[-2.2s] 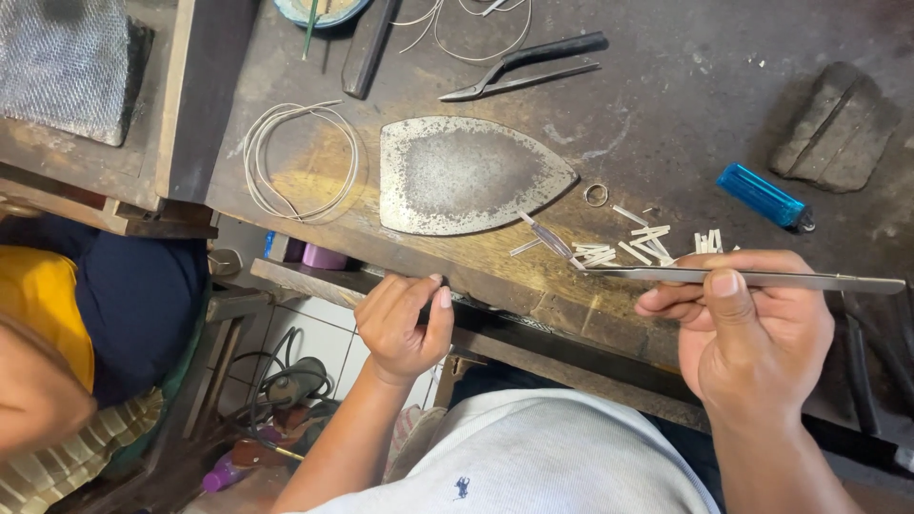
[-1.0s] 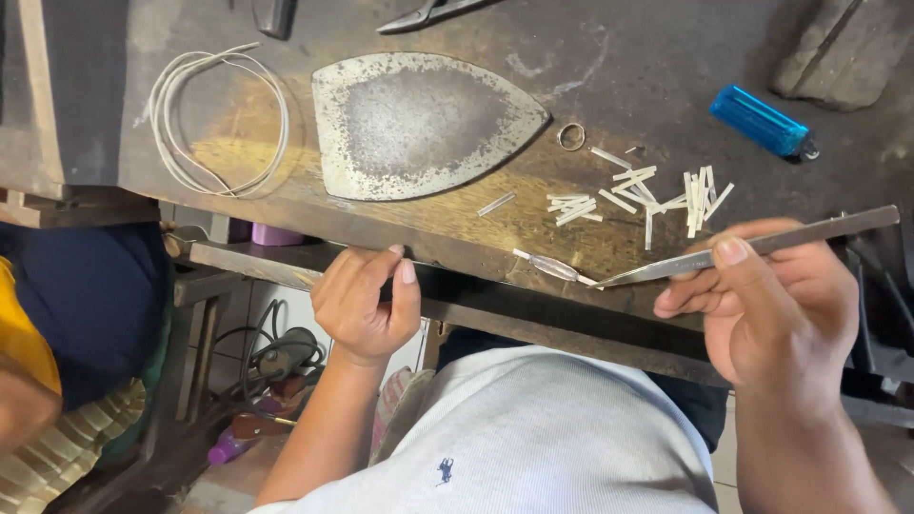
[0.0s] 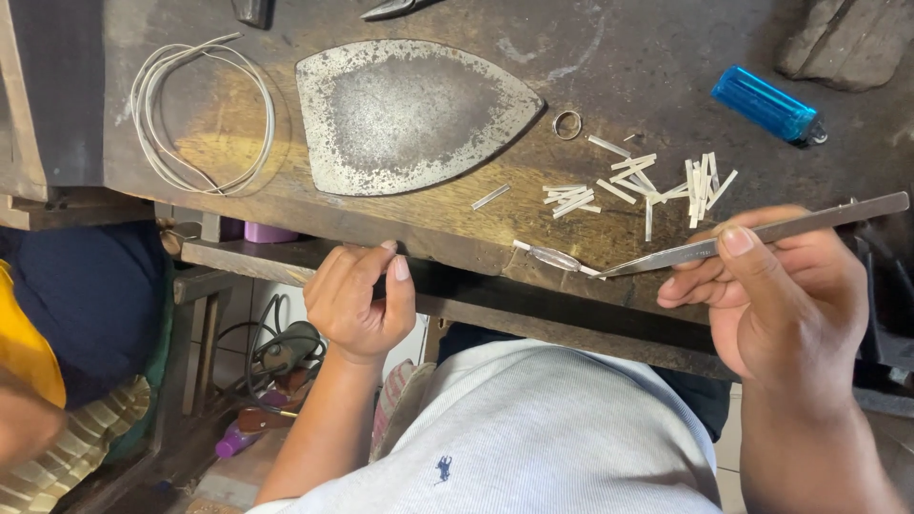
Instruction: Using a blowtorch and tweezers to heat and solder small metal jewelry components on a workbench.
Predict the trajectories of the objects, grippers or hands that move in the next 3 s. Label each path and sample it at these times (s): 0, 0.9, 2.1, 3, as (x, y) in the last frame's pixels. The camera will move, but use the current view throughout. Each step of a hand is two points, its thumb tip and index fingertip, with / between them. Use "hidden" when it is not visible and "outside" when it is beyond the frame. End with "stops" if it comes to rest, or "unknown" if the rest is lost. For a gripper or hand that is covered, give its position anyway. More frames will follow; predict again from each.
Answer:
long metal tweezers: (756, 237) (761, 234) (796, 242) (814, 277)
small oval metal jewelry piece with stems: (556, 258) (556, 254) (585, 245) (626, 255)
right hand: (726, 237)/(706, 302) (732, 237)/(718, 309) (768, 231)/(749, 247) (803, 265)/(781, 272)

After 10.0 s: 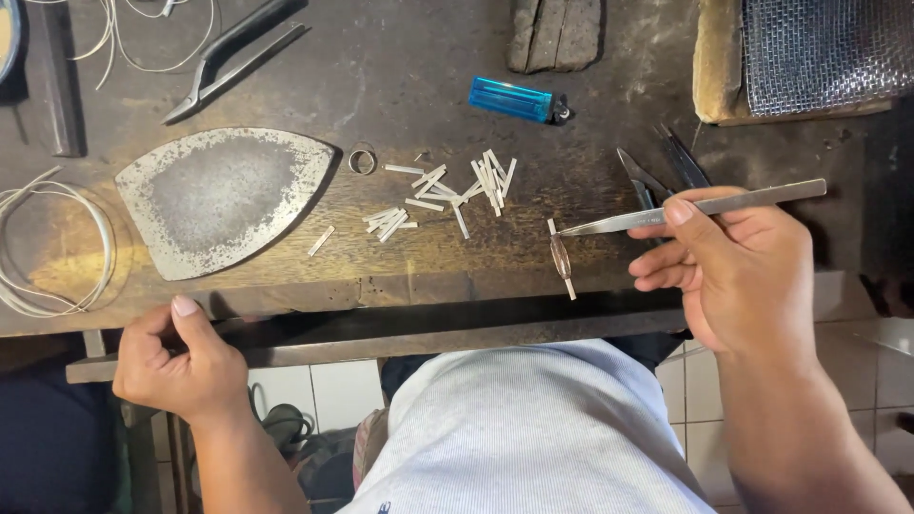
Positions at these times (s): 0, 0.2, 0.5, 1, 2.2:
long metal tweezers: (693, 210) (696, 208) (723, 203) (735, 199) (760, 211)
small oval metal jewelry piece with stems: (561, 257) (558, 258) (559, 245) (544, 243) (544, 243)
right hand: (669, 205)/(659, 213) (673, 202)/(666, 211) (704, 192)/(693, 207) (717, 189)/(703, 207) (724, 198)/(728, 196)

